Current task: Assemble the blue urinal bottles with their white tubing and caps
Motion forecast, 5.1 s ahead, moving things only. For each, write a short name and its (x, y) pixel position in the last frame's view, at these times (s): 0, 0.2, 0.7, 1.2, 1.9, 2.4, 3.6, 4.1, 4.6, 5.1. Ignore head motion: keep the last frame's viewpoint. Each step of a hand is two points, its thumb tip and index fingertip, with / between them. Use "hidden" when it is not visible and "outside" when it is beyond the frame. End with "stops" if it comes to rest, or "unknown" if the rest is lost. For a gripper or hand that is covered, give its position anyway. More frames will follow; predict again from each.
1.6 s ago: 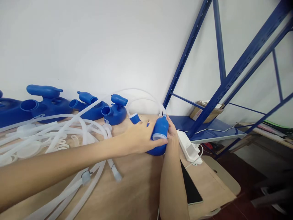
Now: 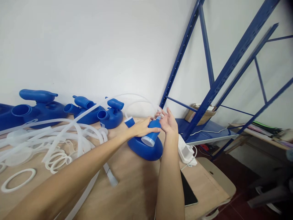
blue urinal bottle: (146, 147) (144, 149) (143, 151) (144, 152) (142, 152) (139, 153) (139, 153) (138, 159) (137, 153) (137, 153)
blue funnel cup with hook: (152, 131) (152, 134) (153, 134) (154, 136) (154, 137) (152, 136) (151, 137) (152, 143) (153, 141) (157, 144)
white tube with connector cap: (129, 94) (131, 97) (133, 97) (135, 99) (137, 98) (136, 97) (140, 95) (142, 96) (138, 98) (141, 94)
translucent round lid: (148, 141) (146, 144) (146, 145) (149, 146) (149, 148) (146, 147) (144, 146) (144, 152) (148, 150) (152, 154)
left hand: (161, 130)/(155, 120) (159, 131)/(158, 126) (160, 134)/(162, 126) (162, 135)/(164, 123) (163, 139)/(163, 130) (159, 135)/(161, 128) (157, 135)/(160, 128) (161, 140)/(160, 138) (157, 133)/(151, 133) (114, 115)/(114, 108)
right hand: (165, 106)/(161, 108) (162, 107)/(164, 110) (163, 106)/(164, 103) (165, 109)/(167, 107) (165, 107)/(165, 105) (162, 106)/(164, 103) (164, 107)/(167, 102) (165, 105)/(164, 104) (153, 119)/(158, 117) (165, 104)/(165, 104)

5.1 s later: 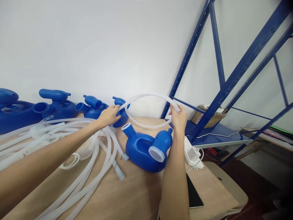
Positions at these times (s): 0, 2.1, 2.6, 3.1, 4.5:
blue funnel cup with hook: (162, 144) (163, 142) (151, 142) (133, 106) (85, 110)
translucent round lid: (157, 154) (161, 151) (152, 152) (123, 107) (63, 90)
right hand: (171, 104)/(171, 105) (161, 133)/(158, 128) (146, 130)/(146, 130) (140, 97)/(143, 104) (64, 122)/(74, 94)

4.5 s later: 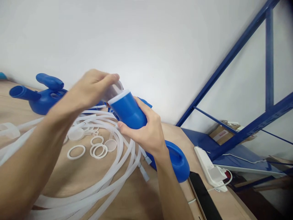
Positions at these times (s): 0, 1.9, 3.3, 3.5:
blue urinal bottle: (174, 160) (174, 160) (177, 167) (170, 166)
blue funnel cup with hook: (130, 111) (132, 120) (170, 141) (175, 142)
large white ring: (119, 97) (110, 102) hidden hidden
left hand: (121, 80)/(120, 94) (115, 109)/(102, 111) (174, 159)/(159, 134) (182, 161)/(167, 141)
right hand: (117, 121)/(126, 96) (128, 126)/(128, 110) unknown

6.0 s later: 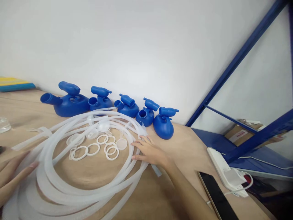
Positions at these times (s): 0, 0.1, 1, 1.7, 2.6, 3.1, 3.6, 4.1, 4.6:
blue urinal bottle: (163, 126) (163, 126) (162, 126) (162, 126) (163, 139) (164, 149) (165, 151) (166, 153) (166, 154)
blue funnel cup with hook: (168, 112) (168, 112) (168, 112) (168, 112) (171, 125) (174, 134) (174, 136) (171, 137) (167, 141)
small white ring: (112, 153) (112, 153) (112, 153) (112, 153) (114, 149) (149, 132) (151, 135) hidden hidden
right hand: (131, 156)/(129, 145) (135, 153)/(131, 144) (157, 127)/(156, 122) (163, 128)/(165, 124) unknown

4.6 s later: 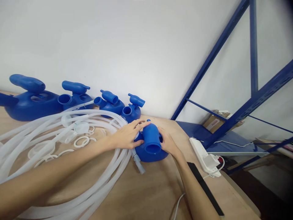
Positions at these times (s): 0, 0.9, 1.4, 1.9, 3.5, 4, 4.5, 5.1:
blue funnel cup with hook: (152, 137) (117, 143) (127, 143) (116, 155) (167, 124) (169, 117) (163, 120) (163, 125)
small white ring: hidden (127, 129) (127, 129) (127, 129) (127, 129) (127, 129) (129, 127) (137, 125)
left hand: (142, 142)/(151, 124) (106, 151)/(109, 124) (95, 154)/(98, 149) (99, 143)/(110, 134) (86, 146)/(88, 148) (90, 145)/(95, 140) (98, 147)/(103, 137) (144, 138)/(143, 131)
right hand: (153, 138)/(151, 132) (115, 159)/(124, 136) (128, 146)/(131, 134) (120, 155)/(123, 143) (163, 127)/(175, 118) (163, 121)/(170, 112) (159, 126)/(160, 115) (159, 131)/(163, 122)

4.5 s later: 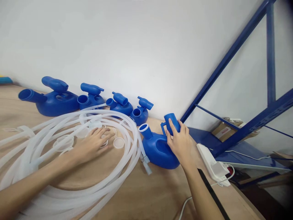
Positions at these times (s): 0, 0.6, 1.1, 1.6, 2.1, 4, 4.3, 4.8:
blue funnel cup with hook: (172, 124) (172, 128) (179, 137) (178, 137) (179, 138) (182, 140) stops
white tube with connector cap: hidden hidden hidden hidden hidden (55, 141) (70, 111) (98, 120)
left hand: (111, 144)/(115, 135) (152, 140)/(151, 133) (152, 138)/(152, 114) (138, 150)/(144, 140) (140, 158)/(144, 153) (100, 101)/(95, 95) (129, 68)/(120, 58) (136, 120)/(147, 116)
right hand: (168, 130)/(169, 119) (168, 134)/(172, 126) (171, 147)/(195, 128) (170, 144)/(183, 131) (171, 143)/(184, 132) (178, 146)/(187, 130) stops

